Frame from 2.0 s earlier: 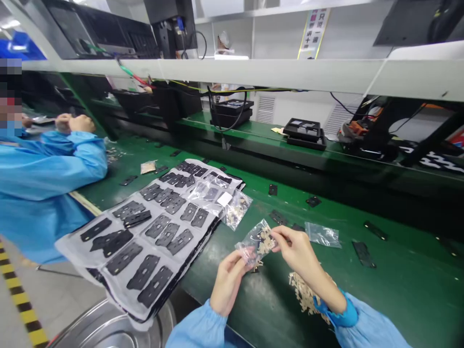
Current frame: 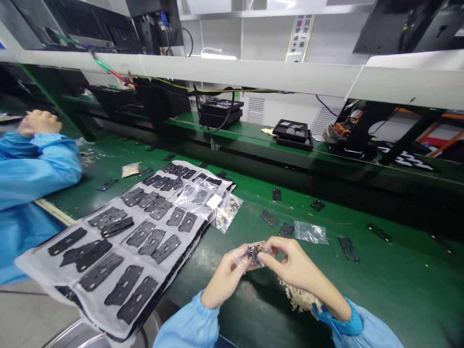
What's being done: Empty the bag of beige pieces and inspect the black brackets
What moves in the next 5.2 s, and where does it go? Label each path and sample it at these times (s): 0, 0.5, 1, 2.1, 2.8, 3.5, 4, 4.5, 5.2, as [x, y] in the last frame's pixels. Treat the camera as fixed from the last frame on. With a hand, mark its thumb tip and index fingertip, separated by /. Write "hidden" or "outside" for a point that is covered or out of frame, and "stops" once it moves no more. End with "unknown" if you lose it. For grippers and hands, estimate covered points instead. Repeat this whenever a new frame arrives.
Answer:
clear plastic bag: [254, 255] [255, 259] [259, 259] [261, 248] [268, 241] [265, 251] [286, 239] [332, 252] [420, 261]
small bunch of beige and black pieces: [254, 254] [257, 259] [254, 260] [239, 256] [242, 254] stops
black bracket: [277, 194] [277, 194] [277, 194] [277, 194] [277, 194] [277, 194] [277, 194] [277, 194] [361, 228]
left hand: [255, 257]/[264, 246] [255, 254]/[262, 250] [261, 256]/[266, 252] [257, 252]/[258, 248] [248, 252]/[251, 239] [264, 265]/[265, 260] [244, 253]/[247, 254] [260, 238]/[260, 237] [359, 229]/[351, 225]
right hand: [263, 253]/[269, 262] [265, 252]/[271, 266] [267, 250]/[274, 263] [270, 239]/[272, 245] [278, 233]/[279, 238] [271, 234]/[270, 238] [297, 229]/[295, 232] [352, 251]/[342, 251] [453, 279]/[437, 274]

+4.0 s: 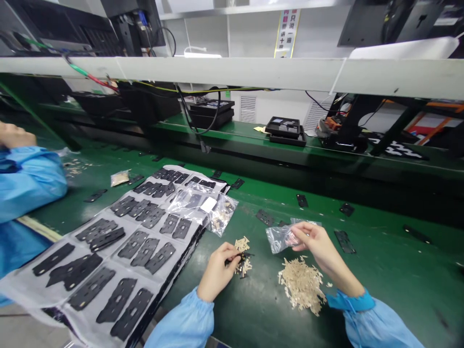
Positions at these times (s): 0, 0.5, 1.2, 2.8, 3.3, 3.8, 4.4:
clear plastic bag: [281, 238] [327, 247] [412, 249] hidden hidden hidden hidden
large pile of beige pieces: [302, 284] [302, 284] [302, 284] [302, 284] [302, 284] [298, 277] [286, 321]
black bracket: [302, 201] [302, 201] [332, 216] hidden hidden [394, 281] [394, 281]
left hand: [240, 256]/[244, 256] [255, 239]/[256, 238] [353, 222]/[346, 217] [181, 306]/[184, 303] unknown
right hand: [291, 228]/[290, 231] [346, 245]/[337, 245] [443, 264]/[428, 260] unknown

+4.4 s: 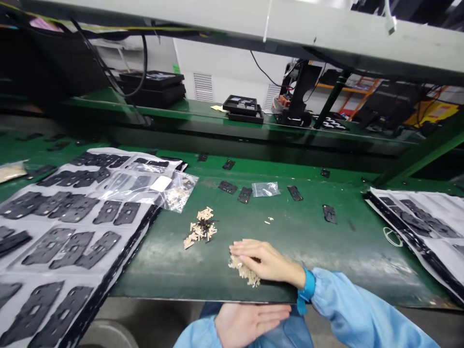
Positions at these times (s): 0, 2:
left hand: [260, 298]/[285, 304] [248, 305]/[242, 289]

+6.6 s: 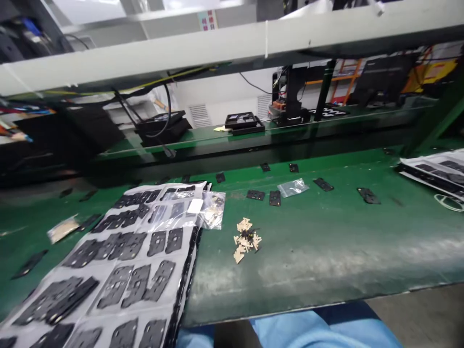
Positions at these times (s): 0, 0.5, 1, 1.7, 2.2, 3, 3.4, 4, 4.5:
black bracket: [265, 167] [265, 167] [265, 167] [293, 168] [332, 182] [323, 186] stops
black bracket: [220, 177] [220, 177] [220, 177] [220, 177] [220, 177] [239, 172] [282, 177] [289, 213] [289, 212]

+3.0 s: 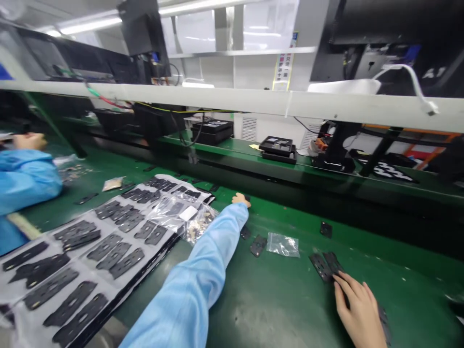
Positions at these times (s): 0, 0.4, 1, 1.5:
black bracket: [246, 198] [277, 228] [265, 273] [266, 272]
left hand: [250, 199]/[246, 196] [266, 222]/[271, 221] [257, 252]/[264, 254] [258, 254]/[263, 257]

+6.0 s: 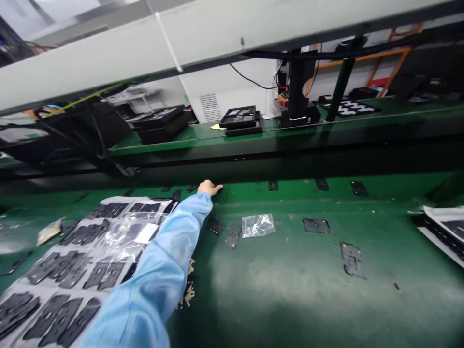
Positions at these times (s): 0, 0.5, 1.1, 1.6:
black bracket: [216, 190] [220, 205] [191, 277] [204, 268]
left hand: [218, 185]/[215, 185] [228, 204]/[227, 203] [233, 269]/[240, 257] [220, 240]/[234, 252]

